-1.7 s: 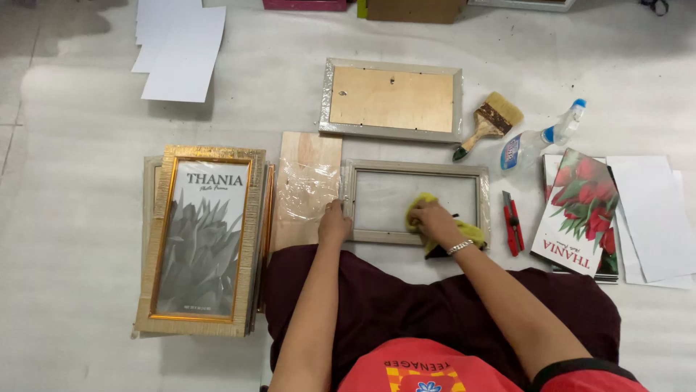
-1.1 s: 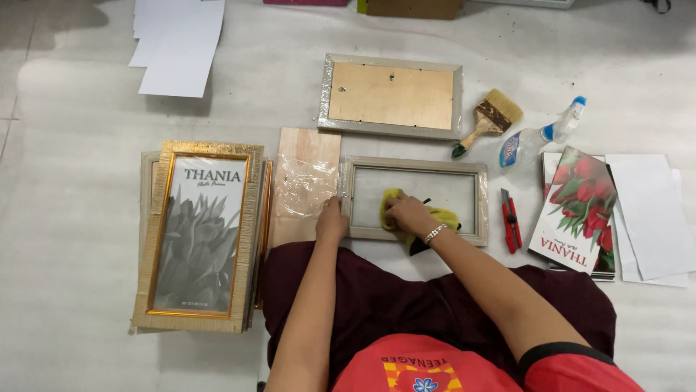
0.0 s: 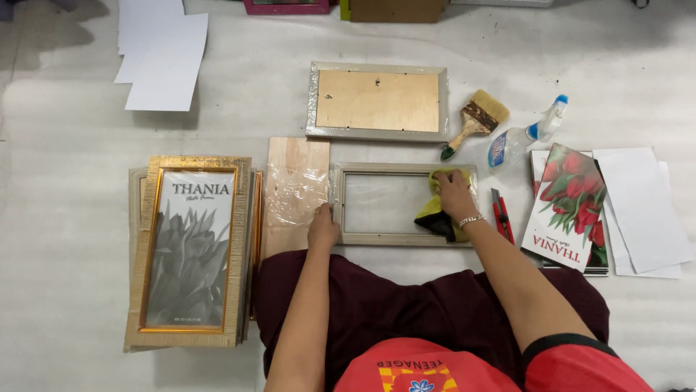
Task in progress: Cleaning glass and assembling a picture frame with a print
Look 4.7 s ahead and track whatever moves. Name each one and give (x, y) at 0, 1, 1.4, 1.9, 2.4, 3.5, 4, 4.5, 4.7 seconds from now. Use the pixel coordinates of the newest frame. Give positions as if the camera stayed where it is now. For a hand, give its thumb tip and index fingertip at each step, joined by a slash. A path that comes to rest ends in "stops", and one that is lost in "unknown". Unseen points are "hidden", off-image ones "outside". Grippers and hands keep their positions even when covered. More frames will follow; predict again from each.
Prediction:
yellow and black cleaning cloth: (444, 205) (402, 229) (391, 194) (377, 204) (375, 223) (380, 203) (413, 233) (431, 218) (438, 232)
right hand: (434, 189)/(434, 176) (385, 234)/(376, 226) (375, 187)/(372, 179) (364, 204)/(357, 197) (365, 230)/(353, 229) (369, 196)/(365, 191) (407, 233)/(400, 230) (422, 212)/(417, 209) (432, 228)/(425, 224)

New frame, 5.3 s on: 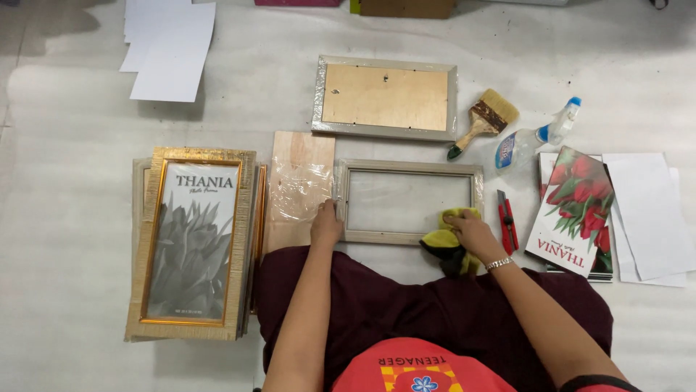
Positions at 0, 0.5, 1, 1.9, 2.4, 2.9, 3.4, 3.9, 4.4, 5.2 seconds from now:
yellow and black cleaning cloth: (452, 241) (450, 207) (362, 201) (389, 211) (388, 222) (378, 226) (405, 235) (412, 232) (386, 229) (370, 209)
left hand: (339, 222)/(334, 207) (340, 222)/(334, 206) (340, 223)/(333, 207) (339, 221)/(332, 205) (403, 239)/(383, 203) (397, 224)/(395, 220) (412, 228)/(421, 227) (424, 221)/(423, 224) (391, 220)/(400, 216) (367, 209)/(373, 193)
right hand: (455, 231)/(446, 221) (453, 187)/(445, 177) (351, 194)/(347, 183) (381, 211)/(373, 197) (425, 230)/(423, 210) (457, 229)/(454, 221) (478, 228)/(480, 218) (479, 230)/(484, 217) stops

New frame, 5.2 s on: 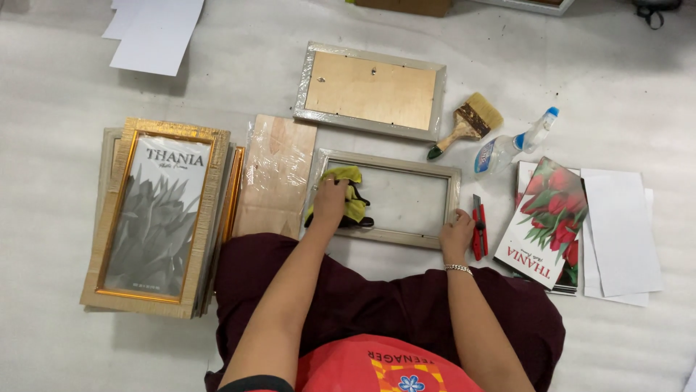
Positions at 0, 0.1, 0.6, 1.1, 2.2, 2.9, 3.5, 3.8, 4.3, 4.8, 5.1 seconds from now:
yellow and black cleaning cloth: (341, 196) (347, 197) (383, 205) (358, 189) (349, 191) (390, 205) (396, 211) (416, 213) (362, 188) (386, 196) (344, 184)
left hand: (338, 196)/(345, 180) (347, 195)/(351, 181) (386, 197)/(391, 185) (361, 185)/(358, 167) (336, 199)/(341, 181) (385, 208)/(392, 196) (400, 206)/(407, 200) (418, 214)/(428, 207) (358, 187)/(361, 175) (387, 191)/(390, 184) (339, 182)/(341, 170)

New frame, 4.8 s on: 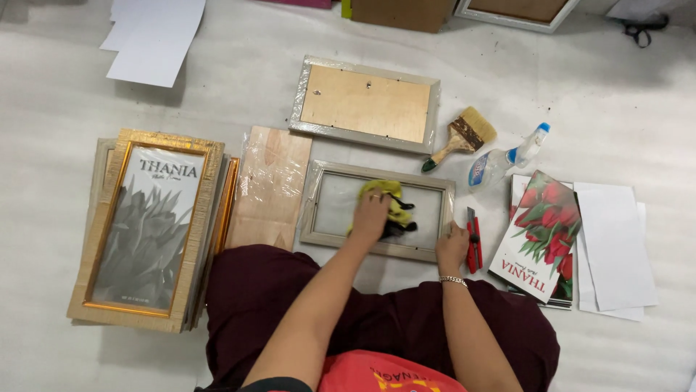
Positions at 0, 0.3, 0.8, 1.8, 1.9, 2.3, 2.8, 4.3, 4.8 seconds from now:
yellow and black cleaning cloth: (384, 209) (341, 197) (423, 214) (403, 208) (399, 223) (385, 207) (364, 233) (349, 211) (351, 188)
left hand: (385, 204)/(388, 197) (337, 195)/(339, 183) (436, 205)/(441, 198) (404, 209)/(411, 201) (397, 223)/(406, 216) (380, 206)/(389, 198) (351, 236)/(368, 225) (342, 219)/(338, 201) (347, 193)/(336, 175)

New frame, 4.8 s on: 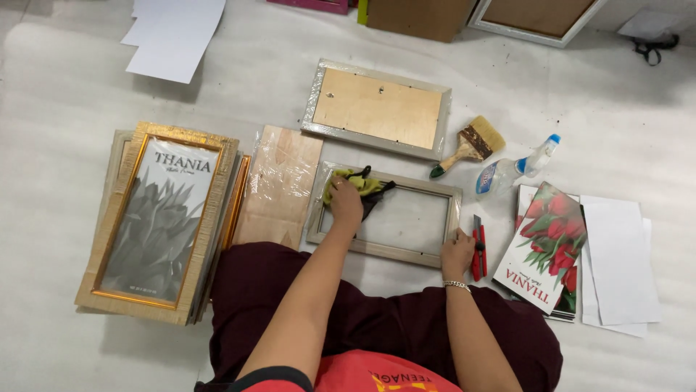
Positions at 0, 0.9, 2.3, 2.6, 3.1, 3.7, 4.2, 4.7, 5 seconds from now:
yellow and black cleaning cloth: (353, 191) (361, 198) (397, 223) (403, 209) (416, 225) (420, 241) (426, 215) (422, 229) (407, 219)
left hand: (349, 195)/(339, 177) (354, 199)/(350, 178) (389, 219)/(401, 207) (396, 214)/(402, 193) (414, 222)/(422, 212) (415, 239)/(425, 235) (435, 214)/(444, 202) (428, 229)/(439, 222) (406, 219)/(416, 210)

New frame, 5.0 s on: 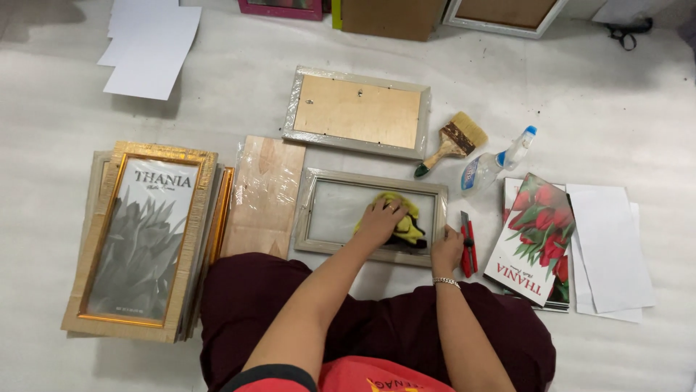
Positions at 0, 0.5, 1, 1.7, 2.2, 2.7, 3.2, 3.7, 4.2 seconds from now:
yellow and black cleaning cloth: (395, 220) (368, 204) (341, 221) (343, 224) (389, 205) (382, 218) (411, 230) (339, 224) (402, 231)
left hand: (394, 219)/(403, 211) (362, 201)/(372, 190) (333, 226)/(343, 207) (334, 232)/(342, 213) (384, 204)/(384, 190) (381, 218)/(386, 207) (415, 232)/(421, 220) (331, 220)/(340, 212) (398, 226)/(407, 221)

